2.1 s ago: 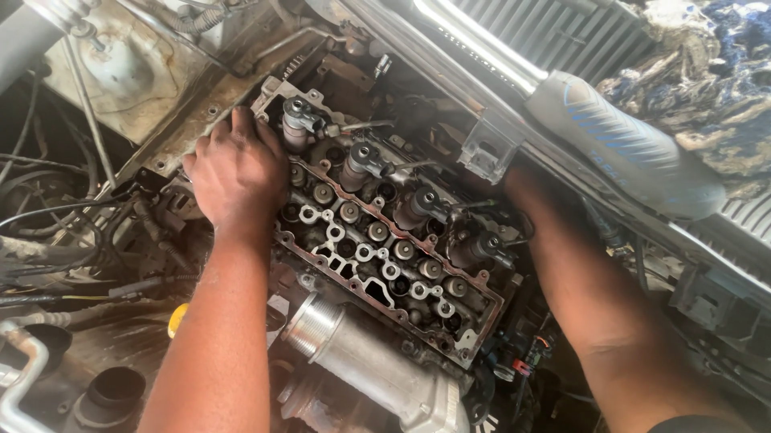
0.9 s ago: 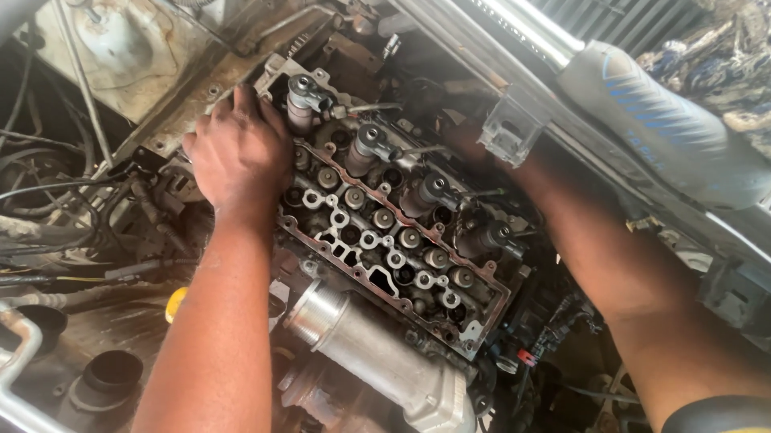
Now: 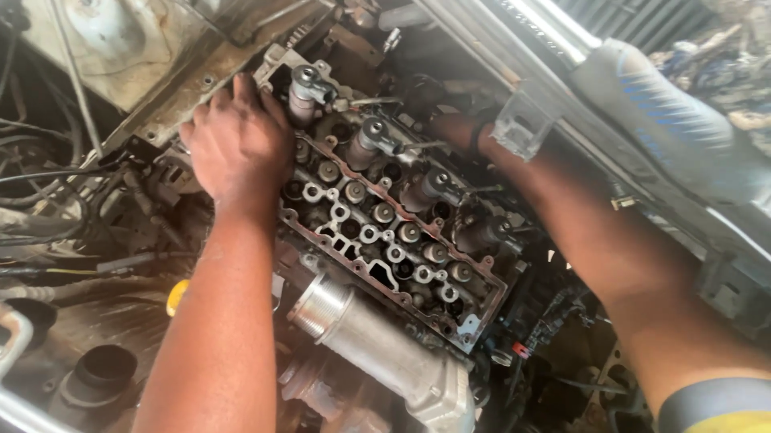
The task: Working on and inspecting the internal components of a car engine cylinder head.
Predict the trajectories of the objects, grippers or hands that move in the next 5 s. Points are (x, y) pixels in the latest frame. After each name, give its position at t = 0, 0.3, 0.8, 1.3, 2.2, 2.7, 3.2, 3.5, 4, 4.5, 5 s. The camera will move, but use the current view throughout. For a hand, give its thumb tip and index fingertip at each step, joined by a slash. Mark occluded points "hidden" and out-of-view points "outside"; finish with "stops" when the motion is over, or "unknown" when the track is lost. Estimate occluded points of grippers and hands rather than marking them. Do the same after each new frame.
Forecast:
left hand: (260, 91)/(247, 92) (260, 92)/(246, 93) (258, 87)/(242, 87) (261, 81)/(243, 79) (260, 79)/(242, 81) (257, 85)/(242, 87) (255, 86)/(239, 83) (258, 88)/(241, 85) (260, 88)/(243, 80) (253, 83)/(237, 85) (250, 81)/(231, 77)
right hand: (438, 137)/(431, 134) (433, 138)/(426, 136) (437, 114)/(436, 90) (455, 143)/(448, 138) (447, 128)/(444, 126) (445, 134)/(439, 127) (449, 132)/(439, 128) (445, 137)/(436, 136) (442, 136)/(429, 133) (460, 127)/(450, 120) (448, 127)/(441, 120)

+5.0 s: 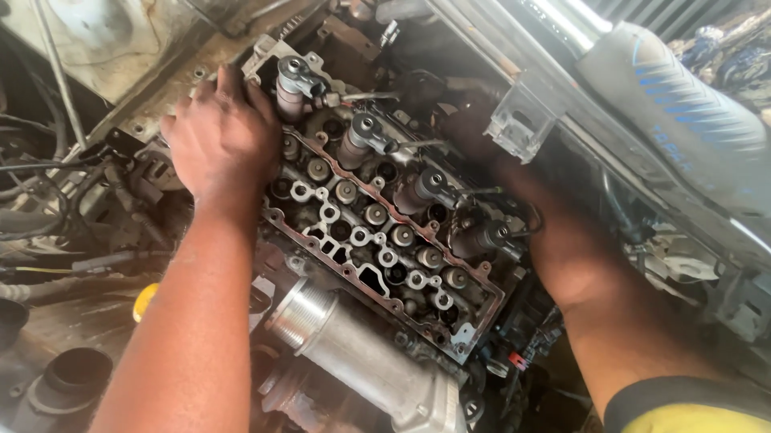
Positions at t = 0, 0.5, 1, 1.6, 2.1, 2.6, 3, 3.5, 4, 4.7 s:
right hand: (446, 130)/(440, 124) (447, 128)/(444, 107) (460, 140)/(458, 136) (462, 145)/(461, 142) (443, 125)/(443, 88) (426, 107)/(424, 100) (420, 117)/(407, 109) (424, 115)/(411, 115) (419, 113)/(406, 108) (423, 115)/(416, 116)

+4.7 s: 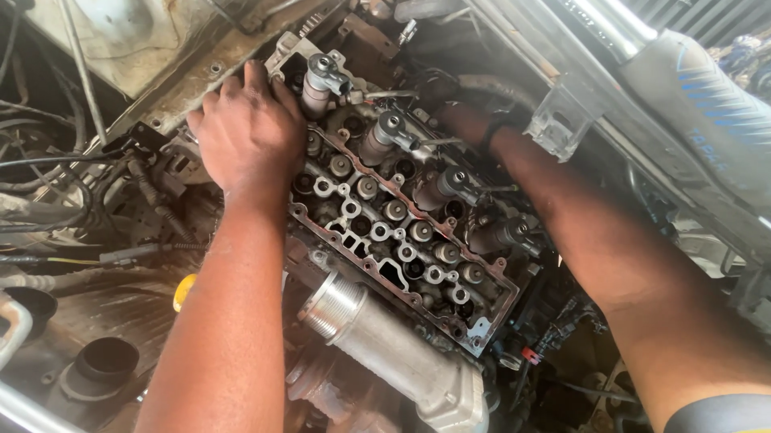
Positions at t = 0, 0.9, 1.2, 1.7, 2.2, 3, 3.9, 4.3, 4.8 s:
right hand: (437, 123)/(430, 124) (430, 111)/(422, 118) (431, 111)/(423, 123) (431, 122)/(426, 125) (429, 117)/(424, 126) (471, 135)/(480, 138) (474, 155)/(476, 161) (454, 149)/(449, 147) (457, 139)/(440, 134)

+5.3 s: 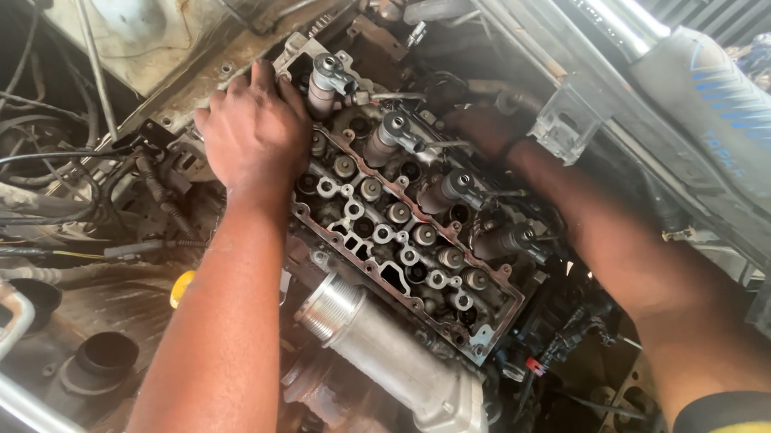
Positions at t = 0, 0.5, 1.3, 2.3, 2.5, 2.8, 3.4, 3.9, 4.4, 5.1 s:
right hand: (456, 130)/(446, 126) (446, 126)/(437, 124) (445, 126)/(439, 127) (444, 121)/(435, 132) (444, 121)/(438, 128) (441, 118)/(437, 126) (442, 125)/(433, 128) (447, 128)/(440, 120) (474, 147)/(473, 149) (477, 152)/(486, 145)

